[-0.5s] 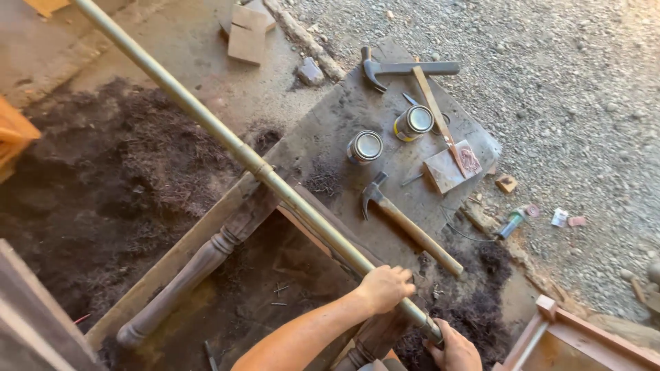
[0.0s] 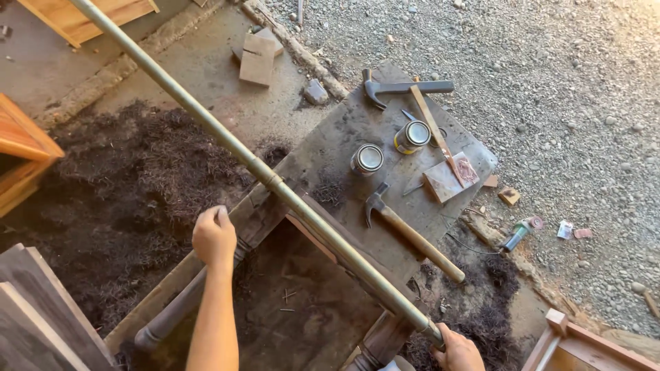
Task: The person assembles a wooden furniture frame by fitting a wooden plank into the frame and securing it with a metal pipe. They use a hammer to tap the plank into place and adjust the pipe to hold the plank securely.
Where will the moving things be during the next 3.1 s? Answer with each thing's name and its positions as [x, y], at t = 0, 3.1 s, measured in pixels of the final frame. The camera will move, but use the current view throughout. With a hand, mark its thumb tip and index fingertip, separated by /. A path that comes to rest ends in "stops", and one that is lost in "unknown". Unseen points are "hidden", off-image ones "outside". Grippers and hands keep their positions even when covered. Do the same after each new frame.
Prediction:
long metal pipe clamp: [263, 173] [332, 194]
left hand: [223, 209]/[222, 208] [285, 194]/[282, 194]
right hand: [432, 350]/[434, 328] [463, 357]/[461, 335]

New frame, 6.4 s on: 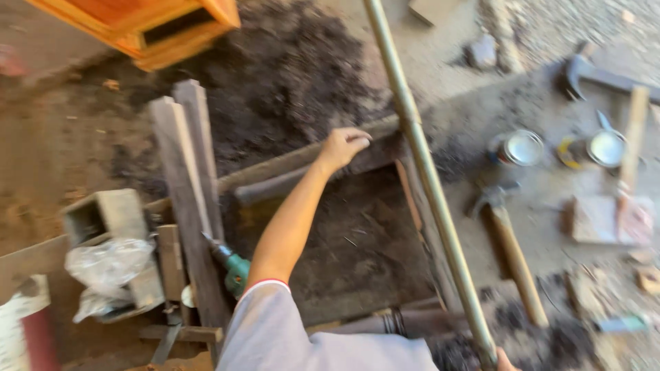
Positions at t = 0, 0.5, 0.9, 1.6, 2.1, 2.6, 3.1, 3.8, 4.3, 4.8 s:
long metal pipe clamp: [425, 165] [419, 171] [413, 169] [410, 165] [411, 169] [415, 199] [416, 206] [419, 193] [406, 179] [420, 169]
left hand: [366, 141]/[367, 137] [368, 134]/[371, 129] [380, 129]/[375, 126] [379, 118]/[377, 117] [379, 105]/[377, 102] [379, 103]/[378, 108] [375, 99]/[376, 99] [381, 92]/[380, 92] [375, 97]/[375, 97] [386, 111]/[388, 100]
right hand: [480, 369]/[487, 349] outside/[496, 356] outside/[489, 355] [464, 370]/[480, 357] [450, 359]/[463, 349] [447, 359]/[458, 350] [445, 362]/[458, 350] [443, 355]/[453, 347] [442, 351]/[452, 346] [442, 347]/[455, 342]

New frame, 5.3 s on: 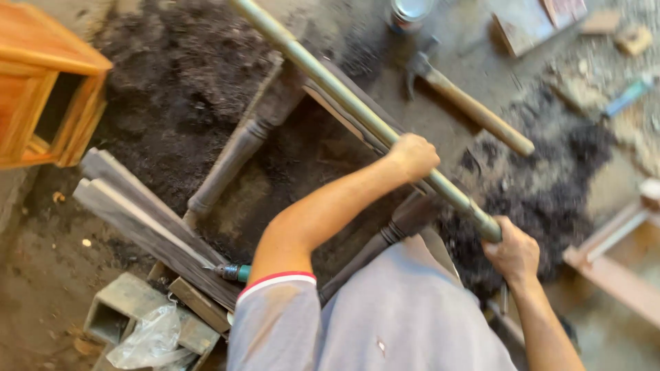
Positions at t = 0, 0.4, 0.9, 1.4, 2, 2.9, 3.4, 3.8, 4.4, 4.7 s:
long metal pipe clamp: [361, 113] [320, 98] [325, 92] [336, 95] [365, 115] [366, 112] [351, 109] [367, 84] [320, 94] [333, 90]
left hand: [418, 172]/[417, 168] [399, 160]/[401, 159] [399, 162]/[401, 151] [405, 171]/[403, 153] [405, 174]/[408, 162] [415, 189]/[403, 164] [415, 183]/[410, 159] [388, 96]/[357, 82] [327, 76]/[318, 72] [339, 71]/[331, 70]
right hand: [482, 233]/[490, 220] [463, 263]/[458, 259] [451, 250]/[451, 243] [485, 258]/[487, 242] [542, 245]/[529, 235] [544, 243]/[508, 238] [533, 221]/[505, 213] [436, 233]/[455, 236] [449, 246]/[463, 245] [453, 240]/[465, 238]

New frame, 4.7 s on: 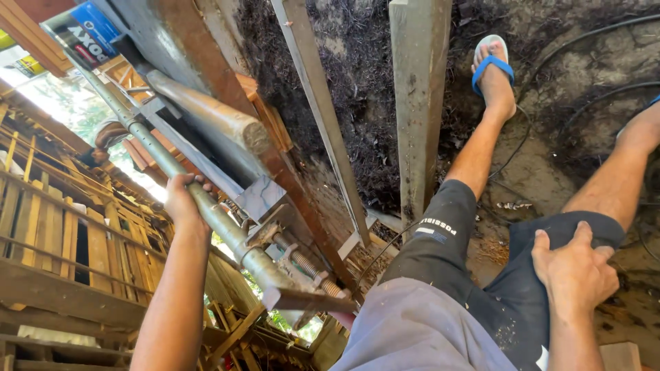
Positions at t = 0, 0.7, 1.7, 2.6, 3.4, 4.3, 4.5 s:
long metal pipe clamp: [196, 194] [189, 202] [220, 178] [207, 213] [205, 220] [254, 218] [230, 216]
claw hammer with wooden handle: [196, 105] [196, 105] [196, 105] [196, 105] [196, 105] [359, 220] outside
left hand: [189, 177]/[187, 177] [182, 184]/[186, 187] [232, 166]/[225, 164] [315, 283]/[311, 215] [213, 197]/[220, 193] [211, 190]/[213, 189] [245, 239]/[224, 227]
right hand: [539, 236]/[589, 221] [554, 231]/[606, 222] [575, 222]/[611, 205] [388, 257]/[383, 240] [367, 252]/[342, 243] [410, 280]/[418, 264] outside/[356, 351]

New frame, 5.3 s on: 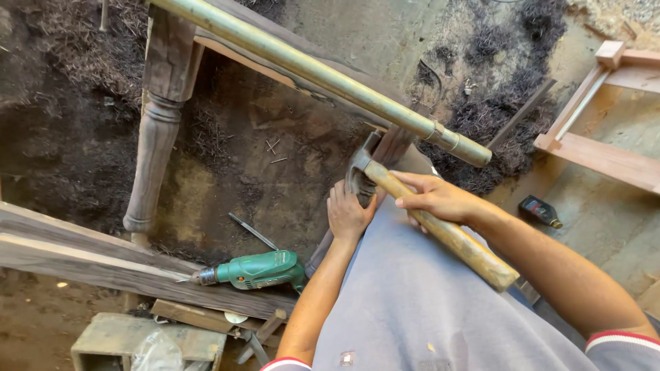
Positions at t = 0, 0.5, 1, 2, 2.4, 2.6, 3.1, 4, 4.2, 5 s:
long metal pipe clamp: [315, 72] [315, 72] [315, 72] [315, 72] [315, 72] [315, 72] [315, 72] [315, 72] [315, 72] [315, 93]
claw hammer with wooden handle: [428, 214] [434, 215] [437, 213] [566, 79] [562, 89] [562, 111] [552, 122] [494, 93] [518, 84] [419, 69]
dark wooden frame with turned legs: [294, 82] [296, 85] [294, 84] [316, 43] [328, 39] [382, 71] [390, 86] [338, 67] stops
left hand: [376, 196]/[351, 175] [376, 195]/[354, 176] [373, 195]/[348, 171] [394, 92]/[400, 86] [406, 94]/[401, 90] [371, 45]/[336, 34] [348, 40]/[303, 11] [348, 21]/outside [391, 9]/outside [270, 25]/[261, 44]
right hand: [397, 203]/[382, 174] [400, 204]/[385, 178] [405, 203]/[386, 173] [564, 104]/[521, 68] [558, 112]/[525, 80] [556, 132]/[527, 103] [549, 153]/[523, 126] [498, 114]/[477, 98] [519, 104]/[487, 82] [397, 70]/[381, 31]

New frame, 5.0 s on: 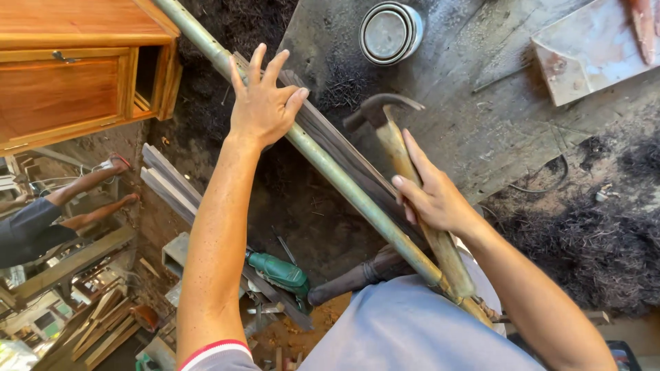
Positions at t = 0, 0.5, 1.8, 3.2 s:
long metal pipe clamp: [325, 163] [324, 165] [309, 166] [331, 177]
claw hammer with wooden handle: [418, 191] [398, 146] [401, 164] [397, 145]
left hand: [304, 93]/[300, 99] [278, 81]/[283, 75] [307, 105]/[298, 109] [282, 87]/[265, 62]
right hand: [395, 183]/[405, 132] [378, 136]/[388, 84] [378, 157]/[377, 108] [419, 174]/[417, 148]

